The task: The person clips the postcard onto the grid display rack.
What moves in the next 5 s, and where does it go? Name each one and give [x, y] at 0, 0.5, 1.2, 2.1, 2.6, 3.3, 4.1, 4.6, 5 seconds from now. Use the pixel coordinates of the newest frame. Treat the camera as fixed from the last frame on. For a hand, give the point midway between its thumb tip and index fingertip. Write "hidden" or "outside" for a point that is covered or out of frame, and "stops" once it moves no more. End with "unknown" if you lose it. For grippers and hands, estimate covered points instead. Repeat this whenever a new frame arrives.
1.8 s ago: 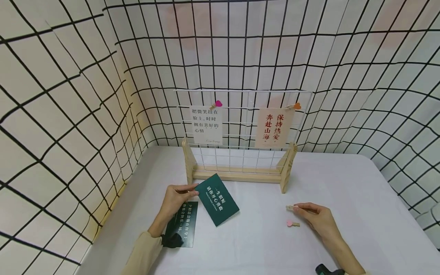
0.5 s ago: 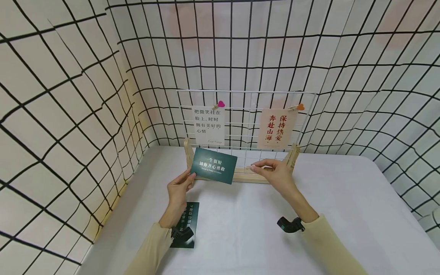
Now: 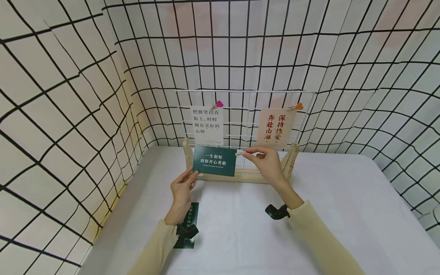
small pale wooden clothespin: [240, 154] [236, 149] [234, 148] stops
left hand: [199, 169] [201, 168] [201, 168] [203, 167] [203, 165] [203, 164] [202, 171] [196, 185] [187, 192]
right hand: [247, 152] [244, 148] [240, 146] [239, 144] [238, 144] [239, 144] [248, 148] [268, 172] [287, 196]

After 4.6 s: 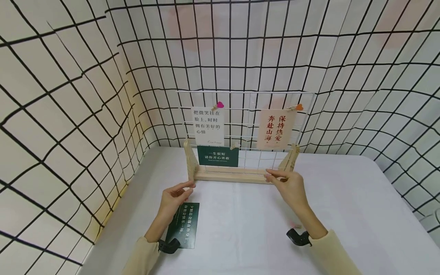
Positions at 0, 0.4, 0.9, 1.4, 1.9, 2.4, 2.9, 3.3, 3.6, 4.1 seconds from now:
dark green postcard with long text lines: [183, 225] [183, 225] [183, 225] [183, 225] [182, 226] [187, 226] [188, 226] [189, 226] [190, 227] [195, 226]
wooden clothespin with light pink heart: [295, 226] [295, 226] [295, 226] [295, 226] [294, 225] [293, 226] [295, 221] [296, 217] stops
left hand: [196, 185] [187, 193] [183, 201] [182, 206] [180, 209] [184, 210] stops
right hand: [268, 172] [287, 197] [299, 210] [296, 219] [294, 223] [294, 226] [296, 220] [297, 215] stops

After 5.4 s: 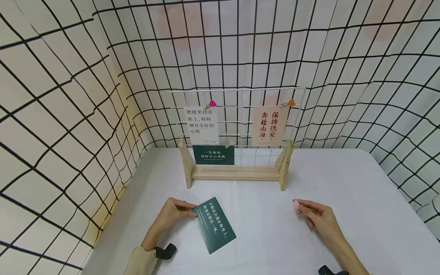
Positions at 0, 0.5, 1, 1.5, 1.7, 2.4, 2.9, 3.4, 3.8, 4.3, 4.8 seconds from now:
dark green postcard with long text lines: [214, 225] [208, 240] [207, 242] [206, 241] [212, 234] [223, 220] [227, 219] [226, 236] [224, 241] [224, 244] [235, 211]
left hand: [199, 211] [192, 221] [193, 223] [194, 220] [196, 216] [205, 209] [210, 202] [214, 212] [210, 220] [212, 224] [217, 203]

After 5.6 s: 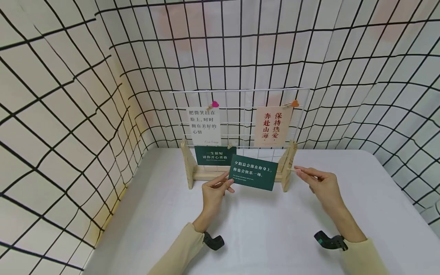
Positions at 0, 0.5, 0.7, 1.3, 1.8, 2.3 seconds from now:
dark green postcard with long text lines: [254, 173] [262, 164] [262, 161] [264, 159] [264, 157] [264, 155]
wooden clothespin with light pink heart: [292, 170] [284, 155] [282, 150] [280, 146] stops
left hand: [234, 174] [244, 167] [244, 166] [247, 165] stops
right hand: [299, 170] [292, 156] [290, 151] [286, 146] stops

